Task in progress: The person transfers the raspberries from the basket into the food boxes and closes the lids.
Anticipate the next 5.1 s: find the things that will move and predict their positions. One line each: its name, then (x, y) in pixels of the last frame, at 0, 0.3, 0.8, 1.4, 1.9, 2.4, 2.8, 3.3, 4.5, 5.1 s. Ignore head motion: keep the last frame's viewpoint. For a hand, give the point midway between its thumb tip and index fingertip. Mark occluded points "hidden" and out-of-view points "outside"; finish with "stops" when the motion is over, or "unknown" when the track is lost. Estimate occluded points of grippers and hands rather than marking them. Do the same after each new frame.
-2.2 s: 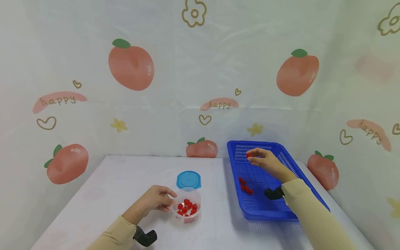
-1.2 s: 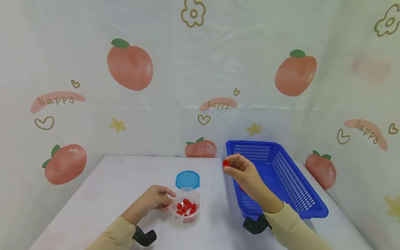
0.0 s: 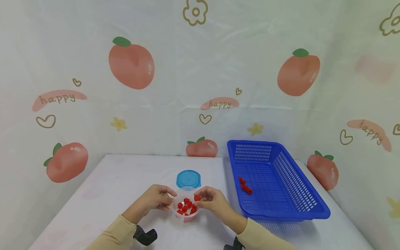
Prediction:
red raspberry: (197, 198) (196, 199) (196, 200) (195, 200) (190, 206) stops
right hand: (193, 201) (192, 202) (191, 202) (191, 203) (192, 202) (192, 201) (193, 201) (227, 164) (251, 190) (251, 193)

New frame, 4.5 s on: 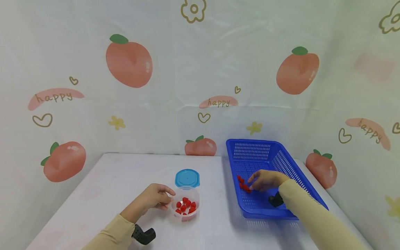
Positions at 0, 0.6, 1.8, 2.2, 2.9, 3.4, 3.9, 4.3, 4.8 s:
red raspberry: (248, 190) (248, 190) (249, 173) (251, 160) (245, 153) (220, 167) (202, 190) (199, 196) (197, 199)
right hand: (249, 189) (250, 192) (249, 176) (250, 162) (243, 154) (217, 169) (199, 192) (195, 198) (193, 201)

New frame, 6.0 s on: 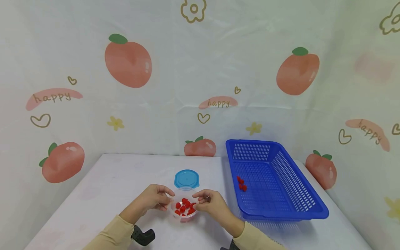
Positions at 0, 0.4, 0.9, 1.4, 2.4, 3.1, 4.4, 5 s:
red raspberry: (244, 188) (244, 188) (244, 188) (244, 188) (244, 188) (244, 188) (247, 179) (239, 158)
right hand: (192, 204) (192, 202) (198, 193) (235, 150) (245, 184) (245, 190) (247, 183) (236, 161)

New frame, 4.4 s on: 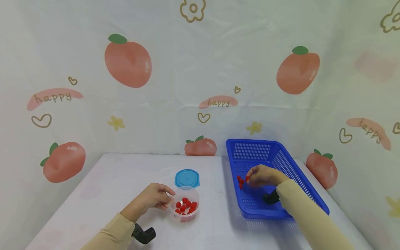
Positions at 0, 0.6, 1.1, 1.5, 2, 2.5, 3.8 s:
red raspberry: (248, 178) (239, 158) (224, 167) (208, 183) (200, 197) (198, 200) (192, 205)
right hand: (247, 182) (236, 161) (219, 170) (204, 186) (196, 199) (194, 203) (193, 206)

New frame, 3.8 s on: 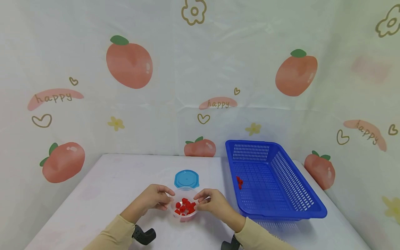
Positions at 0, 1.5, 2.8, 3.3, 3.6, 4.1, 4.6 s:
right hand: (193, 206) (219, 176) (242, 178) (239, 184) (241, 185) stops

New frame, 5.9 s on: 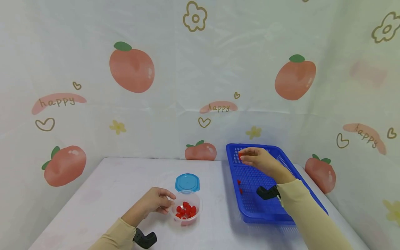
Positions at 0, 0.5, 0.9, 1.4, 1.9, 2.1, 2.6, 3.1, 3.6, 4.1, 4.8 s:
red raspberry: (241, 156) (227, 157) (211, 173) (198, 197) (196, 200) (195, 201) (195, 202) (189, 209) hidden hidden hidden
right hand: (239, 157) (225, 157) (208, 175) (195, 199) (192, 202) (192, 203) (191, 204) (190, 204) (190, 205) (191, 204) (197, 201)

